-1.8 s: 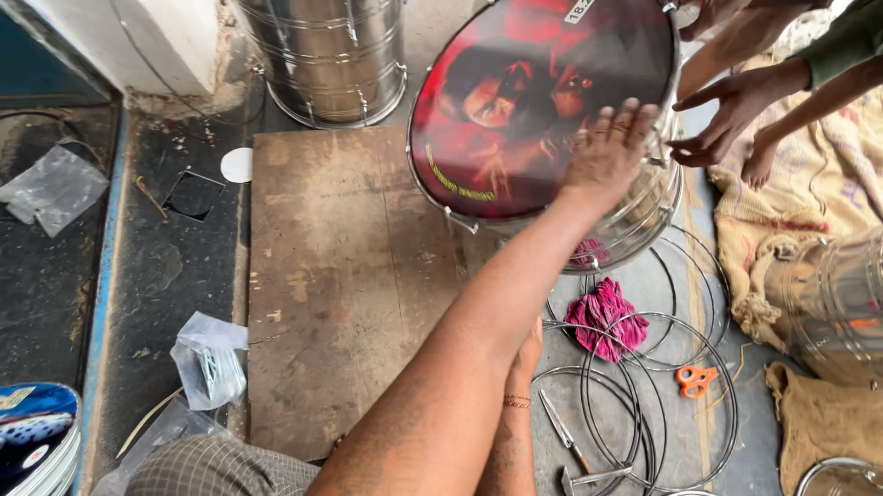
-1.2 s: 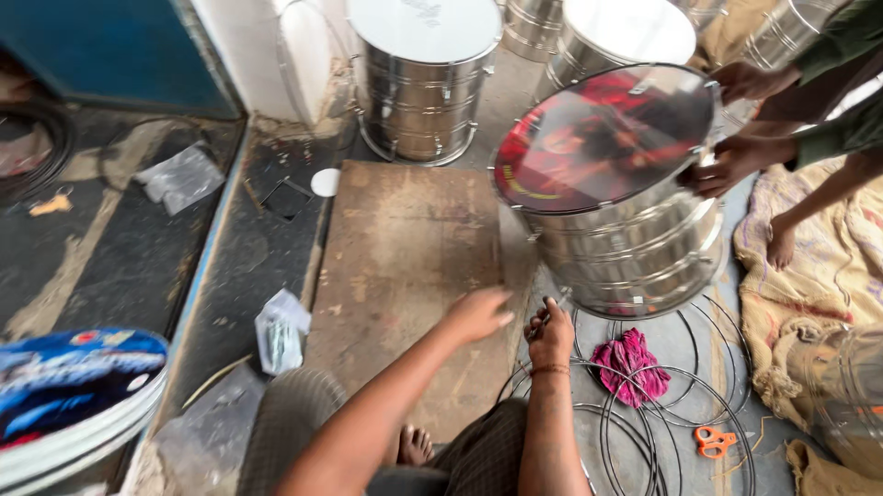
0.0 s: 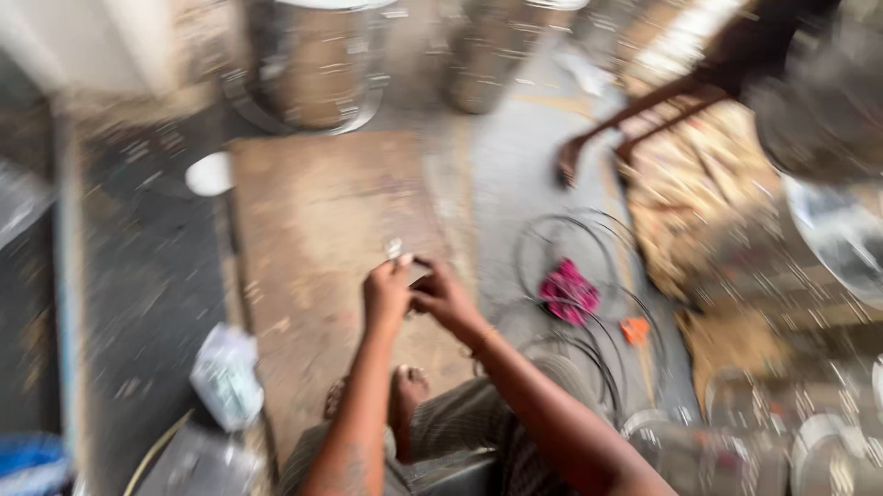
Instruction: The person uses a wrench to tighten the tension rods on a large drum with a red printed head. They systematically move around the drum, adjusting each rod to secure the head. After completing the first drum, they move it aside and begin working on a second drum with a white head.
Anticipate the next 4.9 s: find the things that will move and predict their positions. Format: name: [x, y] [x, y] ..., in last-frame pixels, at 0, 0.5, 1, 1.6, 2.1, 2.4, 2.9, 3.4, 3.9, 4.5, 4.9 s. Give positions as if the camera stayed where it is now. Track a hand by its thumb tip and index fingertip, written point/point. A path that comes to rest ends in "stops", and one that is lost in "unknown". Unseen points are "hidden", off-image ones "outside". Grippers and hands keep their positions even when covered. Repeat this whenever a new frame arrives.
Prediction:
steel drum with white head: [310, 62] [310, 62] [310, 62] [310, 62] [311, 91] [321, 94] [343, 102] [322, 206] [338, 224] [391, 234] [383, 223]
small metal wrench: [397, 265] [405, 274] [405, 247] [400, 329] [343, 371] [334, 339] [348, 304] [228, 282] [222, 281] [256, 291] [430, 315]
left hand: [406, 257]/[406, 277] [415, 259]/[417, 265] [416, 242]/[420, 255] [398, 318]/[407, 330] [351, 366]/[361, 377] [338, 340]/[347, 352] [353, 302]/[356, 317] [247, 276]/[259, 281] [247, 277]/[228, 284] [279, 284]/[280, 289] [434, 309]/[440, 311]
right hand: [408, 295]/[413, 258] [721, 230]/[717, 226] [559, 221]/[554, 207] [376, 32]/[382, 22] [386, 35]/[384, 37] unknown

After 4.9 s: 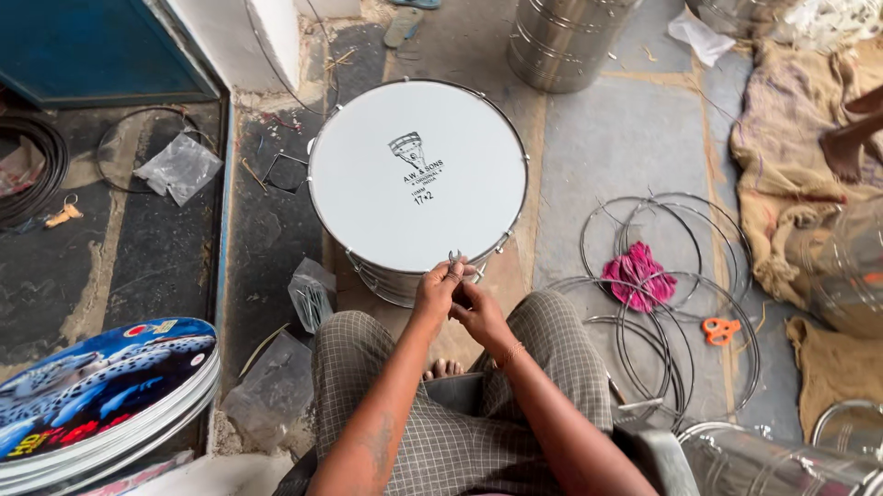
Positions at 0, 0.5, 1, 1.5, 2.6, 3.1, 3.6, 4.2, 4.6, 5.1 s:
steel drum with white head: [418, 186] [411, 182] [406, 174] stops
small metal wrench: [455, 269] [457, 310] [411, 308] [410, 302] [416, 298] [434, 304] [412, 298] [413, 317] [417, 298] [444, 297]
left hand: [458, 263]/[466, 267] [423, 279]/[403, 229] [424, 284]/[410, 244] [424, 276]/[412, 259] stops
right hand: [446, 302]/[448, 293] [450, 316]/[452, 314] [400, 326]/[401, 322] [391, 309]/[394, 302] [399, 304]/[400, 301] [428, 319]/[431, 315] [407, 301]/[407, 298] [414, 321]/[418, 317] [399, 303]/[407, 294] [446, 303]/[450, 305]

